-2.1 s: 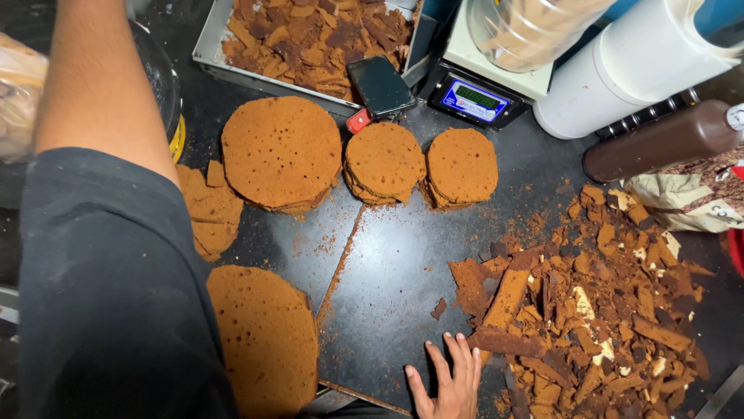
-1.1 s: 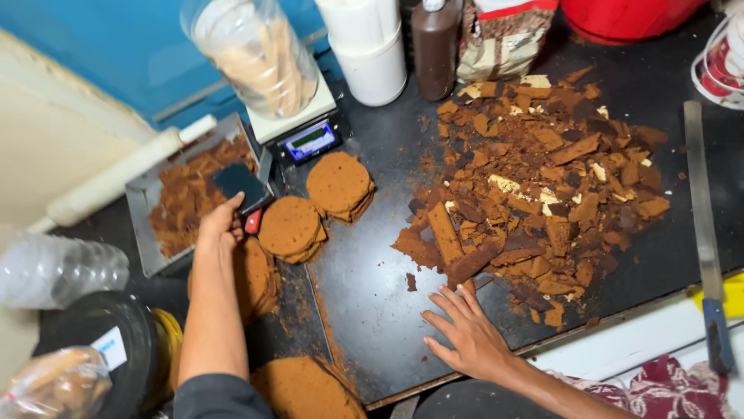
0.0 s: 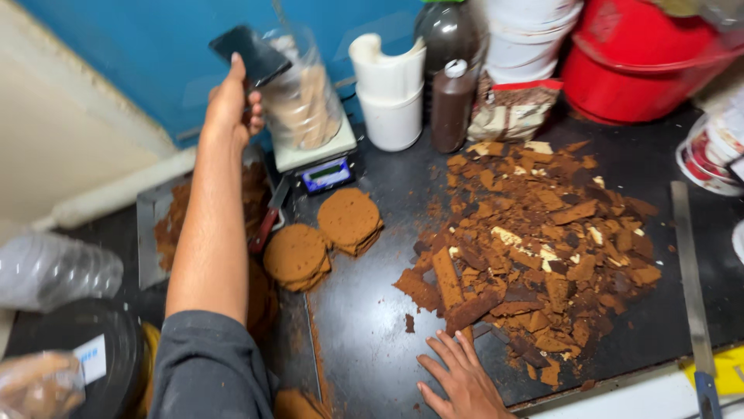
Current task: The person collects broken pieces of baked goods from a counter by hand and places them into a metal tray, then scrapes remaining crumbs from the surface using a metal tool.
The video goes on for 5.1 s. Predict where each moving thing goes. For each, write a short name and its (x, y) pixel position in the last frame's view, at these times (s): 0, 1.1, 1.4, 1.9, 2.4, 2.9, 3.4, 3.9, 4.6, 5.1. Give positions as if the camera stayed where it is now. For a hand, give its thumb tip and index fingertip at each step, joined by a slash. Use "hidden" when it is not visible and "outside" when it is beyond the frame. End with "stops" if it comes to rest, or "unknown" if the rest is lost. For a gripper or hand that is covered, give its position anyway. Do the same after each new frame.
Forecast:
square metal tray: (198, 221) (193, 198) (194, 193) (194, 190) (179, 193) (195, 251) (355, 356) (425, 342) (446, 345) (440, 347)
left hand: (234, 55)/(246, 85) (229, 215)/(217, 236) (229, 220)/(217, 237) (216, 208)/(207, 217) (172, 219)/(169, 220) (125, 331)/(120, 335) (275, 412)/outside (353, 417)/(349, 414) (364, 394)/(361, 387) (366, 394)/(361, 389)
right hand: (421, 383)/(420, 358) (413, 376)/(413, 349) (412, 374)/(412, 347) (414, 370)/(415, 346) (414, 369)/(415, 345) (434, 382)/(434, 362) (623, 391)/(634, 380) outside outside outside

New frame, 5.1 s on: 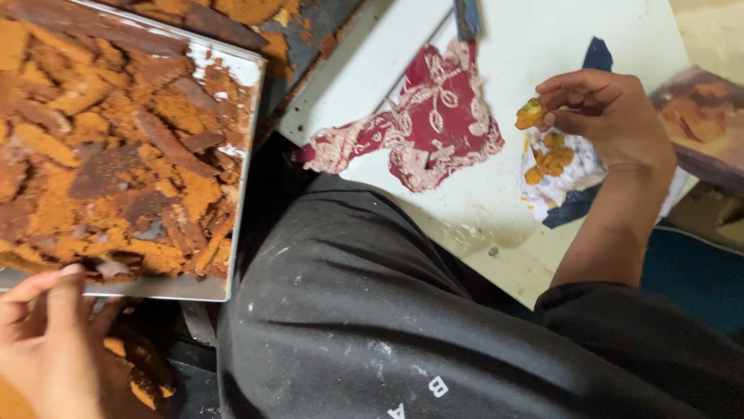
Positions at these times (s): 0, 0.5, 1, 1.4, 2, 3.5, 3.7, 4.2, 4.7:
square metal tray: (116, 151) (102, 167) (123, 161) (134, 155) (134, 154) (154, 156) (162, 154) (130, 159) (102, 174)
small fried snack piece: (531, 114) (388, 187) (295, 242) hidden hidden hidden hidden hidden hidden
left hand: (68, 276)/(49, 280) (129, 275)/(97, 277) (143, 274)/(111, 274) (139, 264)/(105, 265) (154, 272)/(131, 275) (151, 273)/(144, 275) (151, 274)/(126, 270) (124, 290)/(76, 283) (121, 292)/(62, 291)
right hand: (546, 120)/(539, 96) (415, 164)/(389, 146) (327, 208)/(299, 186) (380, 408)/outside (184, 49)/(173, 28) (257, 9)/outside (243, 57)/(232, 20) (173, 154)/(142, 100) (140, 159)/(123, 110)

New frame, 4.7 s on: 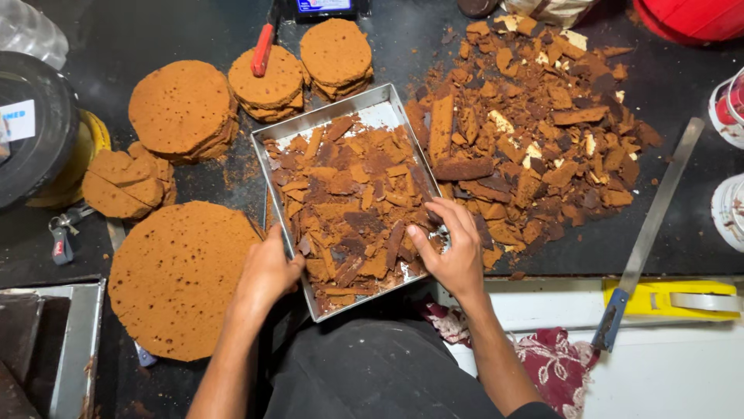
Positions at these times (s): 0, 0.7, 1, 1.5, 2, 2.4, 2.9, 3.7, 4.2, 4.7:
square metal tray: (351, 200) (362, 194) (362, 194) (362, 194) (362, 194) (362, 194) (362, 194) (371, 204) stops
heap of broken cake scraps: (529, 140) (548, 146) (546, 135) (576, 129) (492, 119) (367, 169) (535, 120) stops
left hand: (298, 257)/(276, 225) (506, 128)/(459, 92) (528, 115)/(486, 98) (597, 61)/(576, 55) (464, 77)/(453, 55) (311, 155)/(308, 147) (304, 186)/(288, 160) (325, 181)/(317, 159) (326, 177)/(312, 154) (332, 177)/(318, 157)
right hand: (413, 230)/(429, 208) (634, 148)/(653, 142) (610, 135)/(616, 126) (641, 103)/(620, 91) (545, 104)/(520, 77) (403, 129)/(390, 120) (366, 226)/(353, 193) (483, 241)/(507, 204) (597, 160)/(634, 143) (630, 104)/(654, 97)

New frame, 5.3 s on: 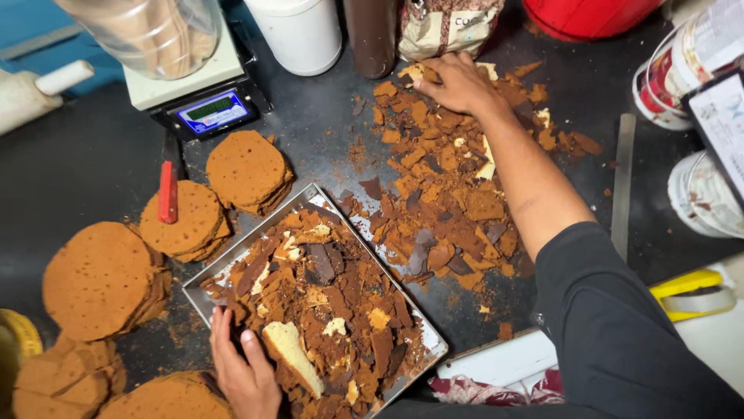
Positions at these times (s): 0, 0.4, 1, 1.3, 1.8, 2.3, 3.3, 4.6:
heap of broken cake scraps: (453, 169) (467, 183) (460, 184) (464, 181) (467, 174) (487, 175) (402, 182) (448, 173)
left hand: (244, 331)/(224, 312) (240, 325)/(222, 304) (237, 328)/(222, 306) (236, 336)/(221, 313) (335, 274)/(302, 240) (490, 160)/(449, 142) (356, 175)/(344, 146) (256, 327)/(215, 307)
right hand: (414, 87)/(425, 60) (398, 112)/(420, 91) (447, 113)/(467, 84) (450, 140)/(460, 130) (545, 132)/(547, 120) (543, 135)/(534, 122) (403, 171)/(373, 160) (312, 293)/(294, 258)

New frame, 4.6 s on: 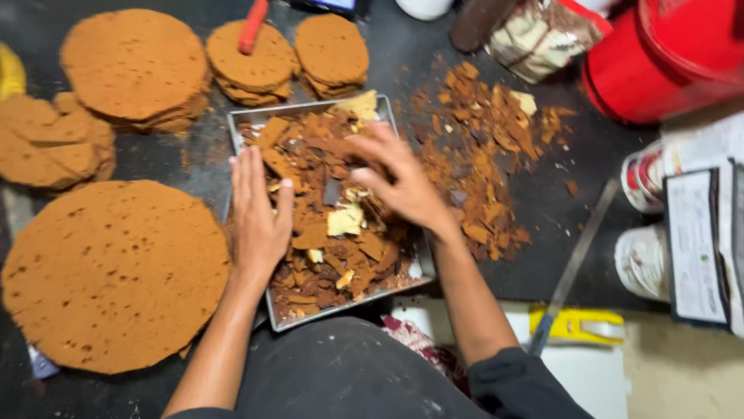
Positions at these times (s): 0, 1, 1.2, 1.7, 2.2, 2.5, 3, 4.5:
square metal tray: (329, 212) (337, 209) (341, 212) (339, 207) stops
heap of broken cake scraps: (482, 157) (482, 157) (481, 152) (461, 162) (456, 171) (469, 170) (492, 172) (470, 167)
right hand: (360, 176)/(357, 140) (570, 127)/(584, 130) (532, 100)/(552, 98) (443, 207)/(463, 153) (444, 197)/(460, 180) (472, 169)/(482, 157) (524, 162)/(504, 149) (335, 261)/(349, 241)

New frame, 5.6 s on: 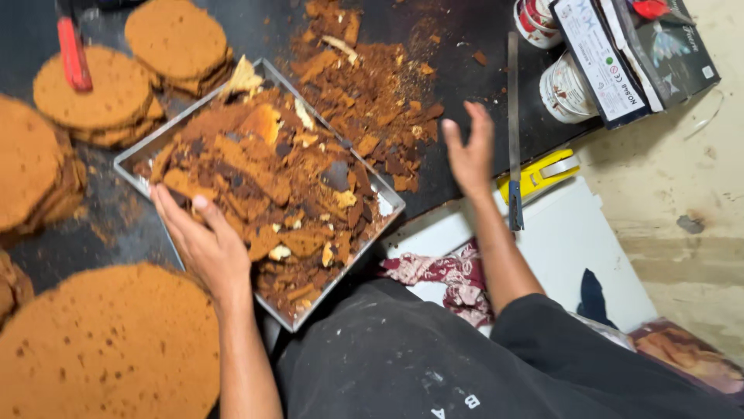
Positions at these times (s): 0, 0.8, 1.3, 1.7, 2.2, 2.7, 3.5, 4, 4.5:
square metal tray: (262, 192) (271, 163) (263, 172) (265, 172) (272, 165) (272, 172) (279, 176) (277, 173) (278, 165)
long blue-handled knife: (514, 130) (538, 110) (486, 108) (500, 62) outside (439, 46) (448, 19) (432, 9) (441, 11)
left hand: (201, 199)/(158, 187) (206, 176)/(166, 165) (200, 178)/(156, 169) (200, 177)/(159, 168) (204, 163)/(165, 160) (201, 170)/(160, 165) (208, 176)/(169, 171) (206, 176)/(169, 171) (206, 170)/(168, 166)
right hand: (451, 126)/(467, 108) (528, 121)/(536, 108) (493, 120)/(494, 111) (501, 80)/(504, 63) (483, 3)/outside (457, 61)/(449, 46) (458, 31)/(447, 14) (439, 17)/(432, 4) (448, 16)/(438, 5)

